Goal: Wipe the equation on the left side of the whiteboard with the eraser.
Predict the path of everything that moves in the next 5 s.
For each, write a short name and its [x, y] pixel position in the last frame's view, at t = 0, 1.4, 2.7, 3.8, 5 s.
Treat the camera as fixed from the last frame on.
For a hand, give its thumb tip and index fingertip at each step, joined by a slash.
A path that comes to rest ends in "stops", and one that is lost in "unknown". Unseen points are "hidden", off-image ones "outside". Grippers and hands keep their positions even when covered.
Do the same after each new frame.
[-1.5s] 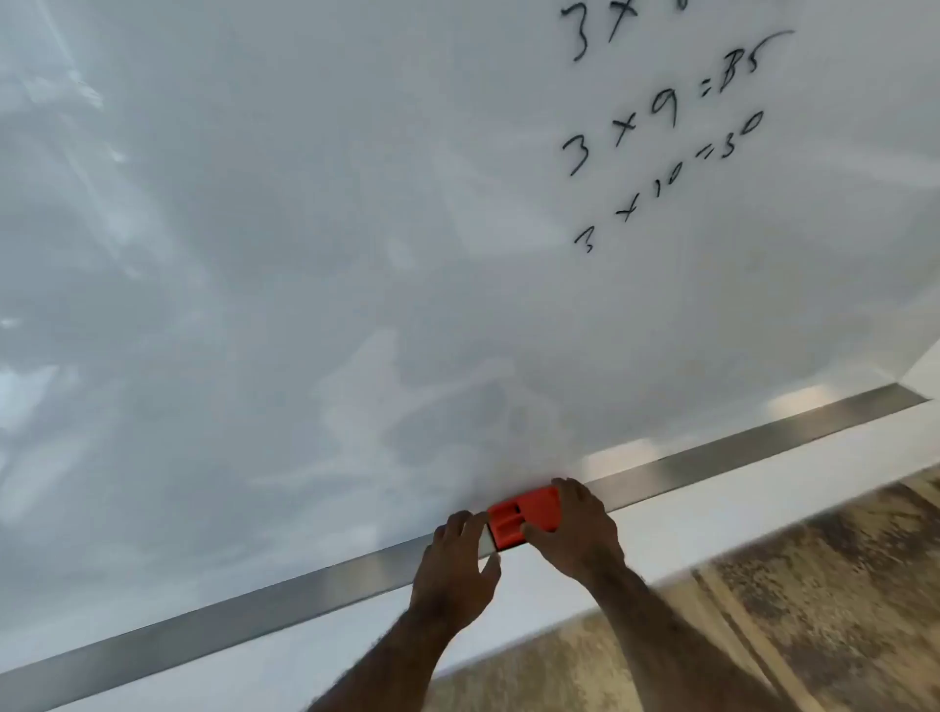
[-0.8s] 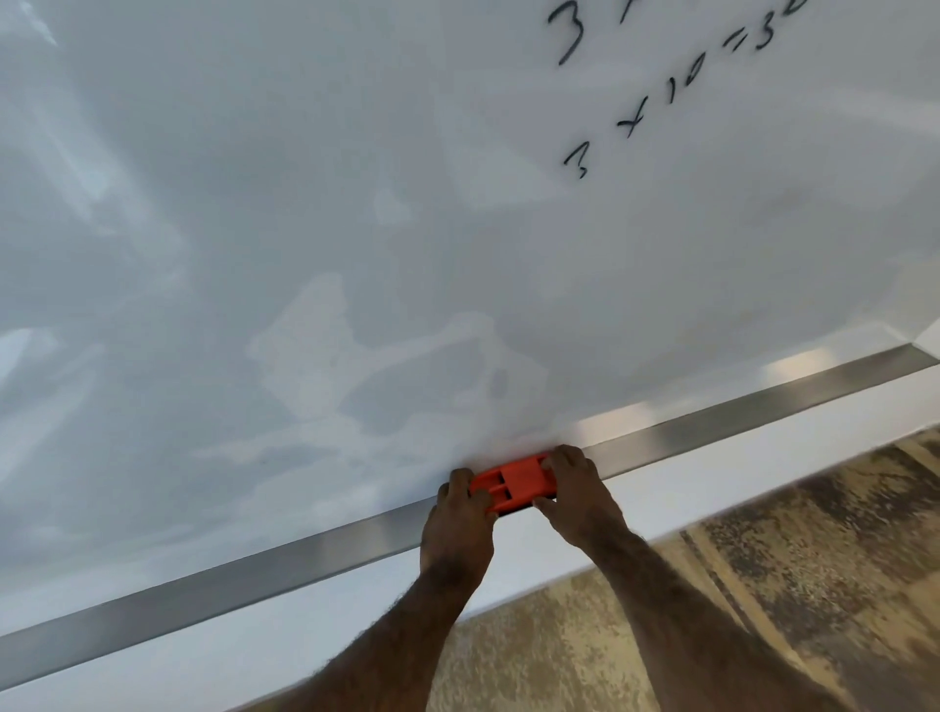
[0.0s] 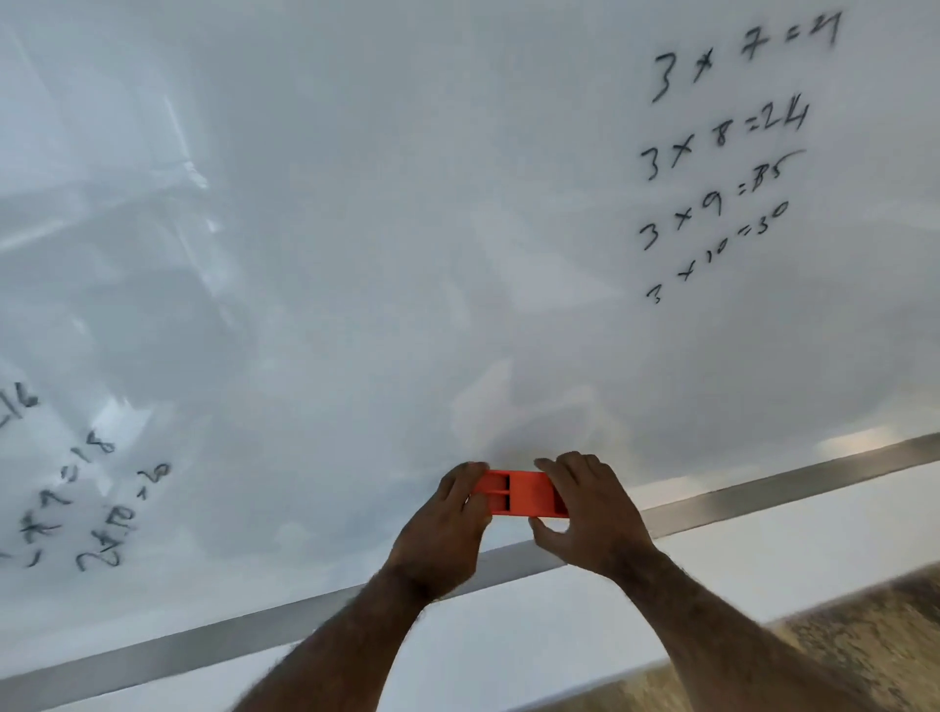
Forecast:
red whiteboard eraser: [524, 493] outside hidden hidden hidden
left hand: [479, 512]/[479, 504] outside unknown
right hand: [532, 524]/[539, 470] outside unknown

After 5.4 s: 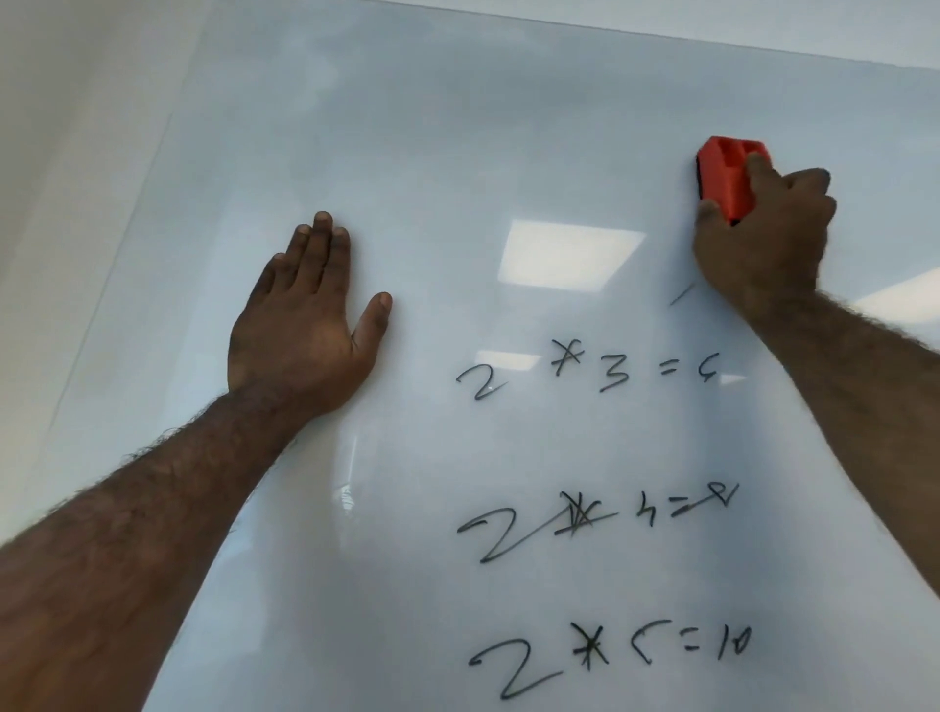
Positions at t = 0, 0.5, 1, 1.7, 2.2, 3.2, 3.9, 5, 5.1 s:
red whiteboard eraser: [737, 182] [672, 230] [555, 203] [651, 197] [471, 316] [556, 318] [496, 424] [788, 387] [795, 381]
left hand: [378, 293]/[332, 225] [375, 298]/[328, 234] [366, 300]/[327, 236] [356, 315]/[329, 249] [355, 317]/[330, 254] [356, 332]/[327, 268] [361, 364]/[327, 296] [388, 430]/[347, 362] [392, 437]/[352, 367]
right hand: [706, 202]/[763, 153] [659, 262]/[690, 195] [535, 230]/[572, 163] [622, 225]/[668, 174] [452, 362]/[483, 292] [541, 353]/[570, 282] [498, 469]/[498, 390] [756, 415]/[800, 356] [762, 405]/[812, 353]

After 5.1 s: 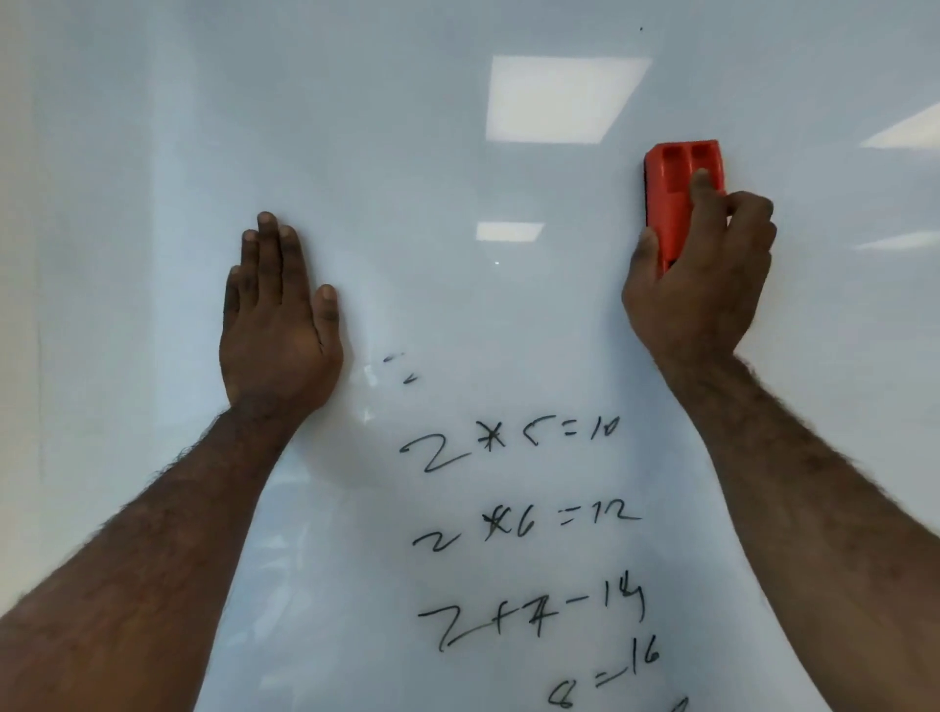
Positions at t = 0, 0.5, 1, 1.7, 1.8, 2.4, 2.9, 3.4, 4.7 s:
red whiteboard eraser: [686, 207] [398, 365] [481, 303] [659, 327] [583, 340] [684, 341] [421, 481] [654, 356] outside
left hand: [318, 288]/[275, 228] [303, 287]/[273, 231] [300, 289]/[267, 234] [310, 297]/[266, 240] [314, 302]/[268, 247] [313, 310]/[271, 253] [337, 340]/[295, 282] [345, 408]/[298, 356] [349, 432]/[300, 384]
right hand: [652, 234]/[707, 177] [421, 402]/[395, 339] [476, 346]/[487, 270] [619, 351]/[670, 300] [550, 372]/[592, 315] [656, 366]/[701, 312] [424, 521]/[426, 461] [620, 385]/[664, 330] outside

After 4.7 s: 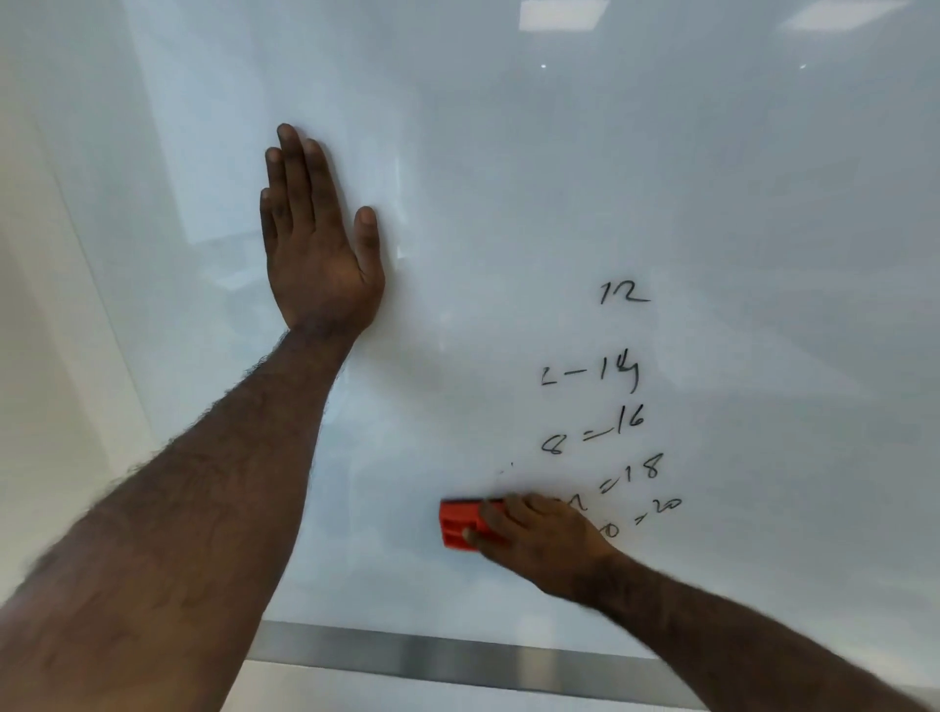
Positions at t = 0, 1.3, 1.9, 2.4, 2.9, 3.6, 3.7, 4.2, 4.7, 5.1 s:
red whiteboard eraser: [492, 526] [520, 557] [569, 309] [565, 441] [573, 591] [652, 318] [684, 235] [647, 541] [691, 329] [559, 325]
left hand: [354, 203]/[296, 146] [386, 289]/[338, 243] [387, 290]/[338, 244] [386, 291]/[338, 247] [384, 296]/[337, 252] [386, 298]/[337, 255] [386, 300]/[337, 256] [385, 303]/[338, 260] [385, 308]/[339, 264] [392, 313]/[342, 267]
right hand: [503, 532]/[477, 525] [529, 562]/[503, 561] [587, 326]/[555, 290] [582, 456]/[548, 432] [579, 602]/[562, 609] [668, 335]/[641, 303] [689, 280]/[677, 221] [675, 560]/[628, 541] [696, 356]/[692, 308] [580, 355]/[545, 313]

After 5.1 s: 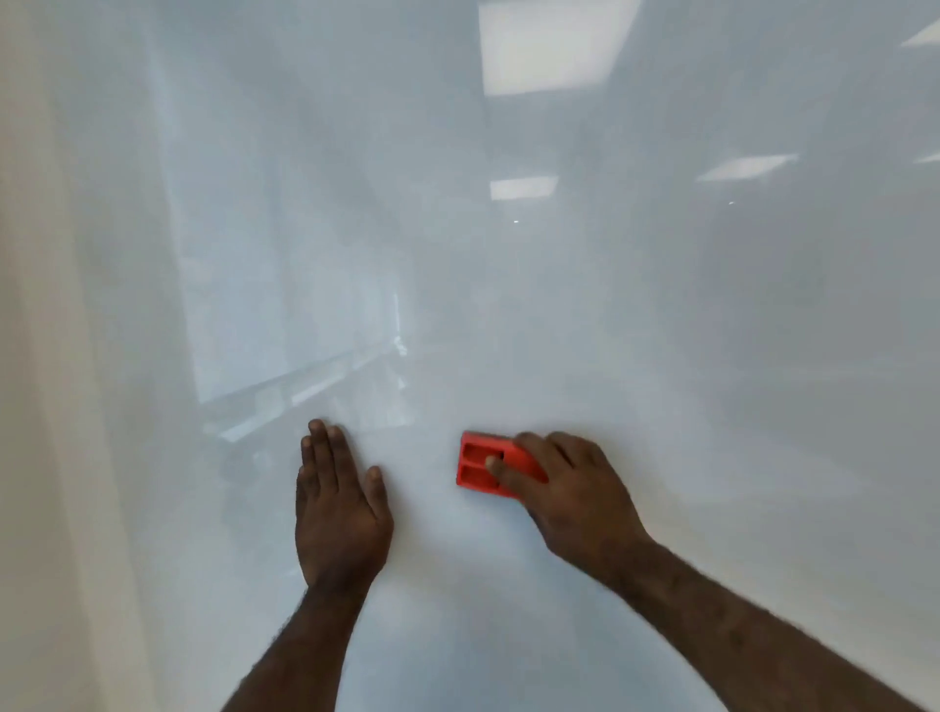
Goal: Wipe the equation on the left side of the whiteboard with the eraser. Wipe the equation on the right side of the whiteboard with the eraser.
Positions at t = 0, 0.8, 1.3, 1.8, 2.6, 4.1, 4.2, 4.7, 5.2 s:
red whiteboard eraser: [508, 467] [590, 211] [698, 81] outside outside outside outside outside outside
left hand: [366, 468]/[324, 432] [415, 291]/[370, 244] [559, 147]/[529, 78] [907, 14]/outside outside outside outside outside outside
right hand: [531, 492]/[493, 458] [578, 245]/[592, 184] [684, 118]/[700, 39] outside outside outside outside outside outside

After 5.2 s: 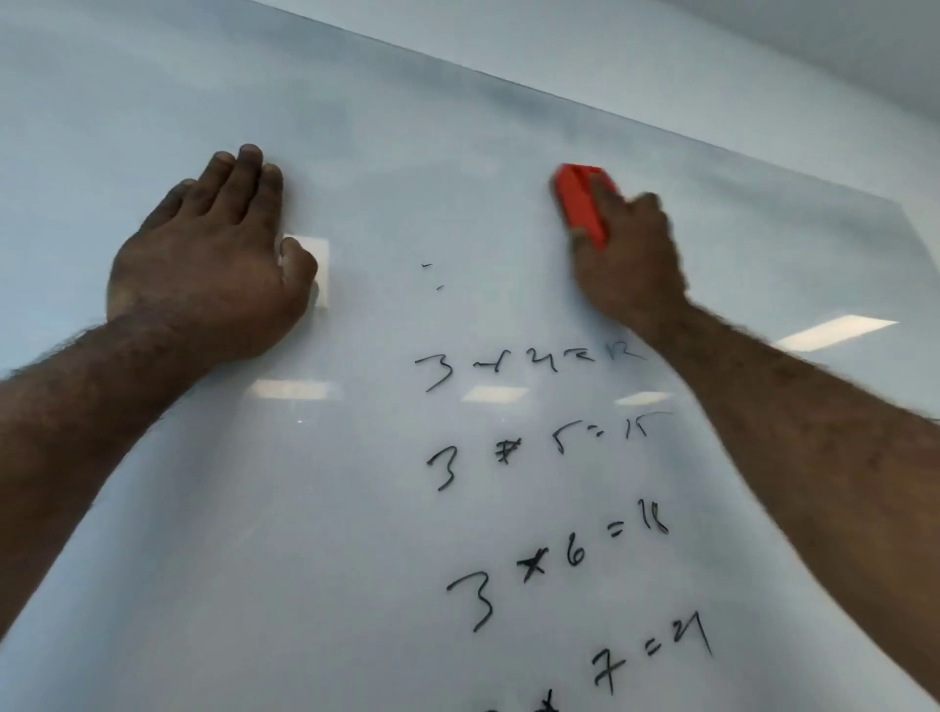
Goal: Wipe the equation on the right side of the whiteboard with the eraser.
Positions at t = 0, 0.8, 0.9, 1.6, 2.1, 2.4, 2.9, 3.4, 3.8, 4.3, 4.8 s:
red whiteboard eraser: [592, 207] [529, 227] [631, 238] [511, 227] [631, 274] [374, 294] [745, 336] [418, 374] [702, 353] [433, 368] [657, 379]
left hand: [289, 238]/[259, 163] [291, 238]/[257, 155] [293, 239]/[260, 157] [294, 253]/[258, 171] [307, 316]/[271, 239] [287, 353]/[246, 266] [288, 357]/[250, 277] [282, 359]/[249, 278] [283, 361]/[248, 282] [269, 366]/[240, 278] [280, 386]/[246, 300]
right hand: [577, 228]/[606, 171] [522, 258]/[536, 186] [616, 261]/[646, 202] [500, 252]/[525, 181] [603, 296]/[646, 240] [350, 353]/[374, 263] [720, 355]/[770, 313] [388, 435]/[418, 341] [678, 379]/[722, 323] [397, 423]/[440, 333] [640, 413]/[678, 345]

